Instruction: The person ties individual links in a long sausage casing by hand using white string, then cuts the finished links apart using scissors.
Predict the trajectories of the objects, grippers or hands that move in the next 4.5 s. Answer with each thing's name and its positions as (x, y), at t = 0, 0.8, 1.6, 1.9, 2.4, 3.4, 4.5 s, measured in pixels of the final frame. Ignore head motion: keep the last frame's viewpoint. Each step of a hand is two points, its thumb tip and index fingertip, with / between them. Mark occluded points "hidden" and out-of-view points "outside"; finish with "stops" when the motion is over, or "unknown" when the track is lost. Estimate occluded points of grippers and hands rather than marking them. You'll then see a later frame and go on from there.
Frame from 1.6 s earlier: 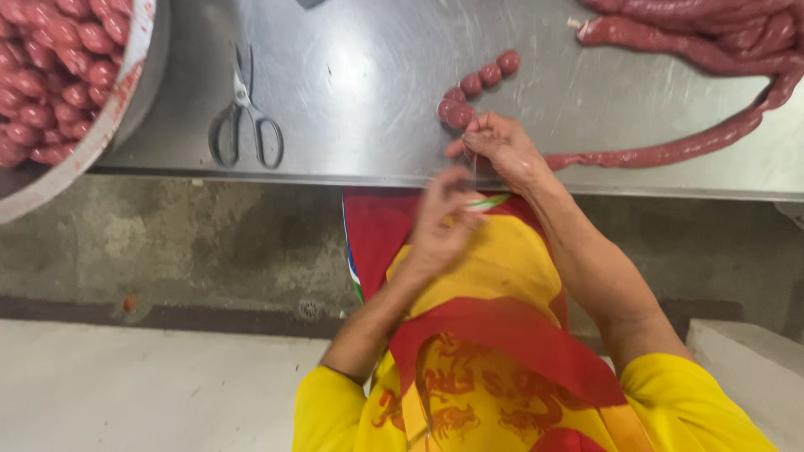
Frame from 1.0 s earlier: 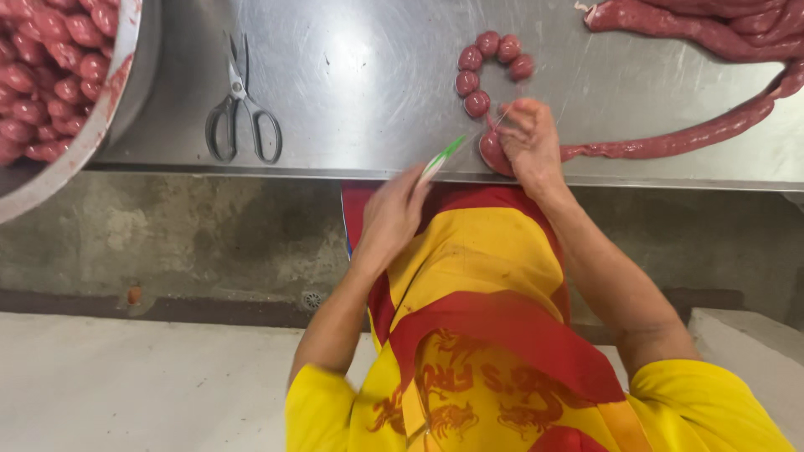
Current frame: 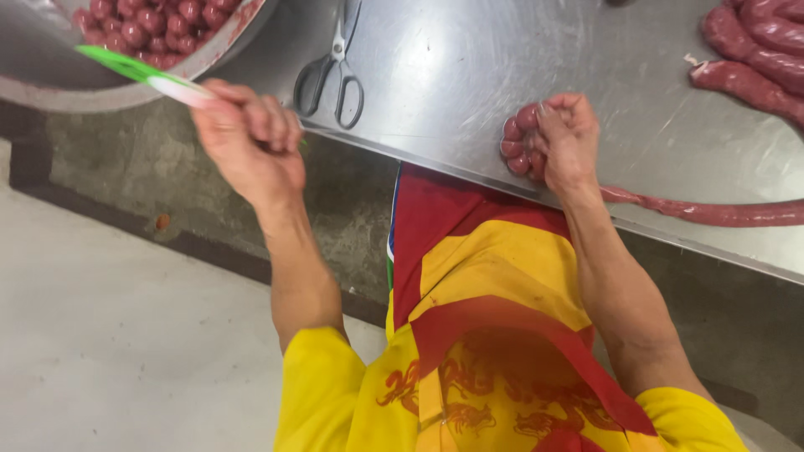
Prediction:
metal scissors: (335, 63) (314, 52) (444, 131) (449, 127) (448, 117) (372, 100) (333, 51)
green netting needle with white string: (176, 88) (392, 78) stops
long stuffed sausage casing: (722, 215) (720, 170) (707, 166) (697, 151) (696, 153) (706, 176) (728, 187)
chain of round sausage links: (514, 132) outside (472, 28) (460, 14) (449, 7) (476, 16) (613, 23)
left hand: (216, 109)/(239, 102) (320, 88)/(297, 58) (452, 151)/(459, 134) (456, 148)/(463, 131) (455, 135)/(463, 125) (382, 127)/(368, 97) (607, 135)/(635, 109)
right hand: (546, 109)/(548, 110) (505, 82)/(540, 46) (491, 76)/(504, 49) (484, 63)/(483, 32) (473, 60)/(470, 39) (471, 54)/(474, 38) (697, 201)/(739, 175)

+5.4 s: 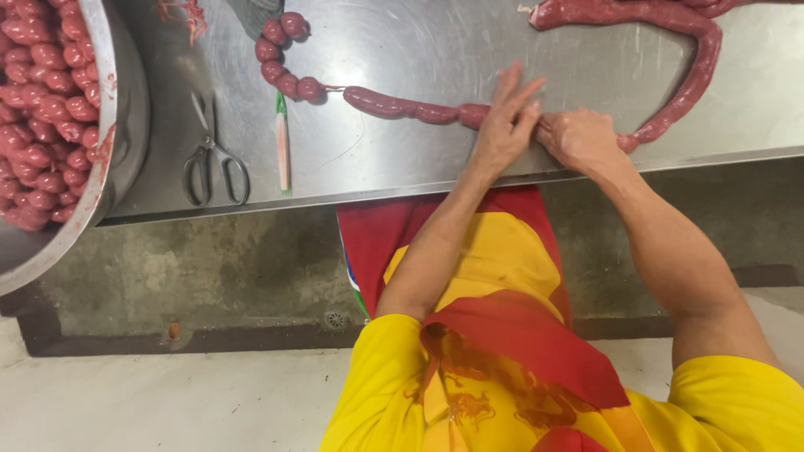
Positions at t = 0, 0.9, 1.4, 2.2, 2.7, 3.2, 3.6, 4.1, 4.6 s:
green netting needle with white string: (283, 144) (318, 128) (366, 129) (294, 162) (326, 127) (288, 173) (386, 175) (280, 204) (392, 158)
long stuffed sausage casing: (616, 142) (599, 155) (588, 135) (572, 142) (570, 145) (580, 138) (578, 144) (580, 139) (602, 152)
chain of round sausage links: (273, 72) (273, 72) (273, 72) (273, 72) (273, 72) (273, 72) (294, 104) (287, 99) (288, 99)
left hand: (539, 111)/(546, 84) (316, 148)/(303, 135) (353, 150)/(349, 137) (315, 161)/(306, 145) (352, 135)/(338, 115) (310, 177)/(319, 163) (402, 196)/(411, 190) (299, 220)/(311, 202) (383, 180)/(375, 155)
right hand: (542, 133)/(550, 129) (386, 168)/(370, 103) (373, 111)/(370, 91) (385, 143)/(384, 135) (377, 147)/(380, 127) (380, 150)/(390, 134) (382, 145)/(391, 134) (375, 136)/(380, 128) (406, 134)/(407, 113)

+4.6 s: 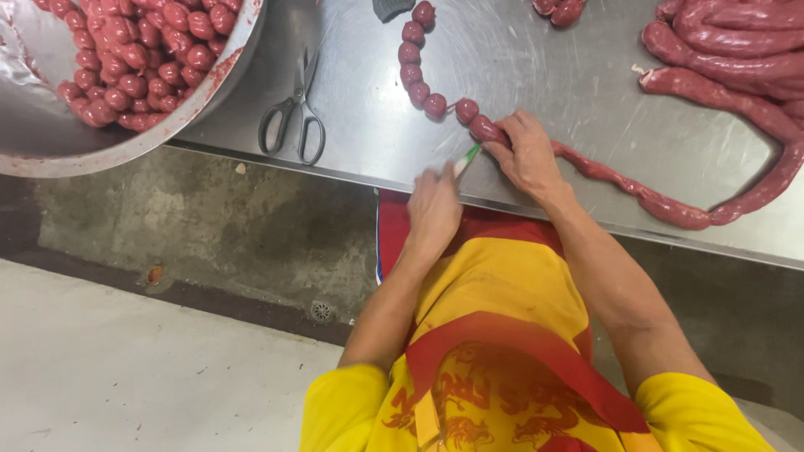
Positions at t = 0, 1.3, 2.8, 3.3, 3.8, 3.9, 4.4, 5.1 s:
green netting needle with white string: (462, 163) (502, 132) (511, 115) (537, 87) (449, 122) (476, 131) (390, 300) (128, 373)
long stuffed sausage casing: (685, 215) (676, 204) (711, 204) (702, 185) (692, 185) (696, 188) (693, 192) (710, 207)
chain of round sausage links: (412, 75) (417, 85) (430, 83) (441, 54) (443, 71) (444, 75) (447, 79) (444, 90)
left hand: (451, 182)/(450, 155) (489, 143)/(488, 124) (446, 102)/(434, 70) (528, 114)/(532, 106) (467, 151)/(463, 115) (475, 148)/(473, 118) (428, 330)/(440, 320) (165, 365)/(238, 309)
right hand: (488, 144)/(497, 124) (473, 162)/(474, 148) (479, 149)/(490, 130) (477, 165)/(484, 135) (492, 154)/(489, 139) (480, 158)/(483, 141) (461, 162)/(480, 156) (467, 145)/(473, 138)

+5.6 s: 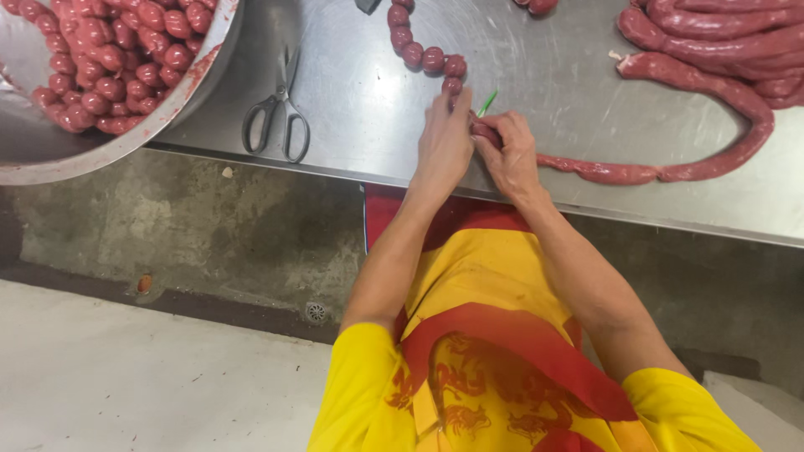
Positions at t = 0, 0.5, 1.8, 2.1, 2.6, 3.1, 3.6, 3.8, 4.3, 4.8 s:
green netting needle with white string: (482, 110) (523, 35) (406, 218) (205, 234) (505, 95) (498, 90) (462, 149) (474, 129) (505, 164) (432, 278)
long stuffed sausage casing: (685, 172) (685, 157) (682, 153) (689, 161) (692, 154) (704, 150) (693, 153) (694, 153) stops
chain of round sausage links: (432, 60) (426, 56) (431, 52) (436, 60) (454, 50) (437, 55) (439, 53) (435, 56) (445, 69) (448, 73)
left hand: (471, 126)/(468, 96) (527, 47)/(517, 43) (391, 241)/(421, 220) (221, 252)/(270, 209) (485, 122)/(485, 88) (458, 138)/(461, 124) (443, 166)/(453, 140) (470, 158)/(472, 124) (500, 180)/(510, 168) (451, 300)/(467, 280)
right hand: (477, 143)/(483, 126) (474, 164)/(477, 127) (461, 135)/(475, 124) (461, 126)/(471, 123) (493, 143)/(496, 128) (490, 167)/(490, 144) (497, 165)/(493, 148) (496, 156)/(498, 142) (492, 158)/(485, 152) (476, 163)/(488, 153)

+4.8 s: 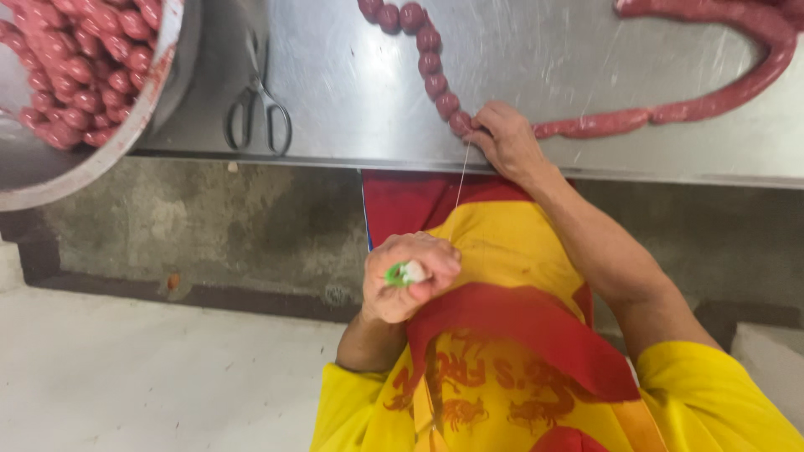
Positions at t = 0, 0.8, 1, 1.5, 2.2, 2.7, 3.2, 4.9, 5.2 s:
green netting needle with white string: (407, 272) (457, 156) (512, 85) (471, 102) (524, 225) (473, 185) (553, 220) (241, 120) (450, 185)
long stuffed sausage casing: (714, 104) (734, 102) (715, 99) (728, 89) (722, 88) (716, 89) (716, 89) (709, 78) (714, 72)
chain of round sausage links: (427, 40) (442, 13) (434, 23) (440, 21) (442, 42) (436, 50) (435, 55) (434, 27) (411, 20)
left hand: (427, 295)/(446, 272) (441, 168)/(443, 138) (492, 107)/(485, 76) (441, 136)/(452, 103) (525, 224)/(538, 200) (473, 209)/(487, 190) (542, 245)/(557, 226) (315, 126)/(331, 124) (445, 191)/(445, 176)
right hand: (466, 138)/(477, 126) (502, 130)/(511, 105) (497, 132)/(494, 113) (501, 144)/(497, 122) (486, 142)/(504, 131) (490, 143)/(495, 132) (488, 141)/(499, 131) (495, 117)/(495, 115) (487, 101)/(483, 110)

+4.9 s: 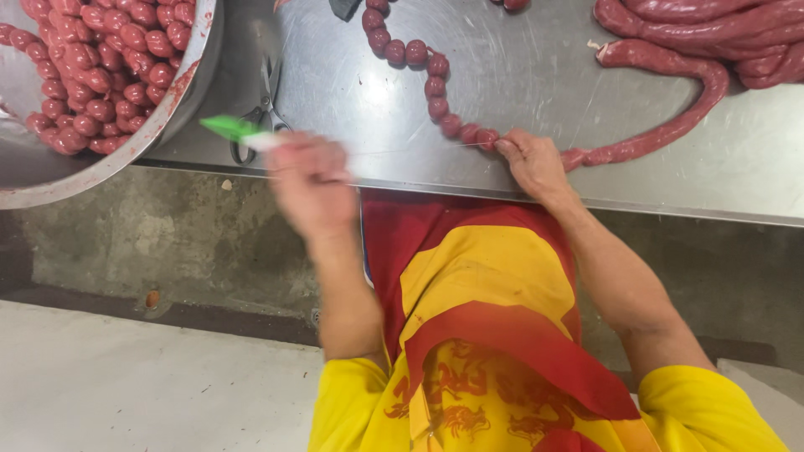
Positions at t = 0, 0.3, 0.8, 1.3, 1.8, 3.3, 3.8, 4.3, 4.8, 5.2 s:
metal scissors: (266, 110) (266, 110) (266, 110) (266, 110) (266, 110) (265, 95) (385, 203) (442, 203) (324, 143) (291, 126)
green netting needle with white string: (258, 138) (448, 209) (471, 111) (512, 216) (460, 192) (355, 117) stops
long stuffed sausage casing: (685, 123) (689, 118) (678, 127) (683, 126) (675, 119) (663, 132) (654, 123) (652, 118) (643, 115) (633, 119)
chain of round sausage links: (437, 67) (416, 59) (423, 76) (424, 94) (417, 93) (436, 81) (414, 86) (419, 78) (421, 77) (393, 64)
left hand: (324, 148)/(339, 147) (442, 215)/(442, 201) (474, 123)/(468, 94) (523, 218)/(519, 206) (449, 188)/(453, 186) (295, 111)/(272, 96) (395, 204)/(394, 182) (448, 234)/(457, 203) (343, 173)/(327, 142) (315, 136)/(285, 112)
right hand: (491, 149)/(491, 148) (484, 134)/(480, 142) (482, 151)/(489, 155) (498, 154)/(491, 162) (499, 151)/(493, 150) (487, 152)/(480, 149) (476, 170)/(465, 163) (484, 159)/(473, 152) (492, 133)/(491, 116) (397, 66)/(404, 58)

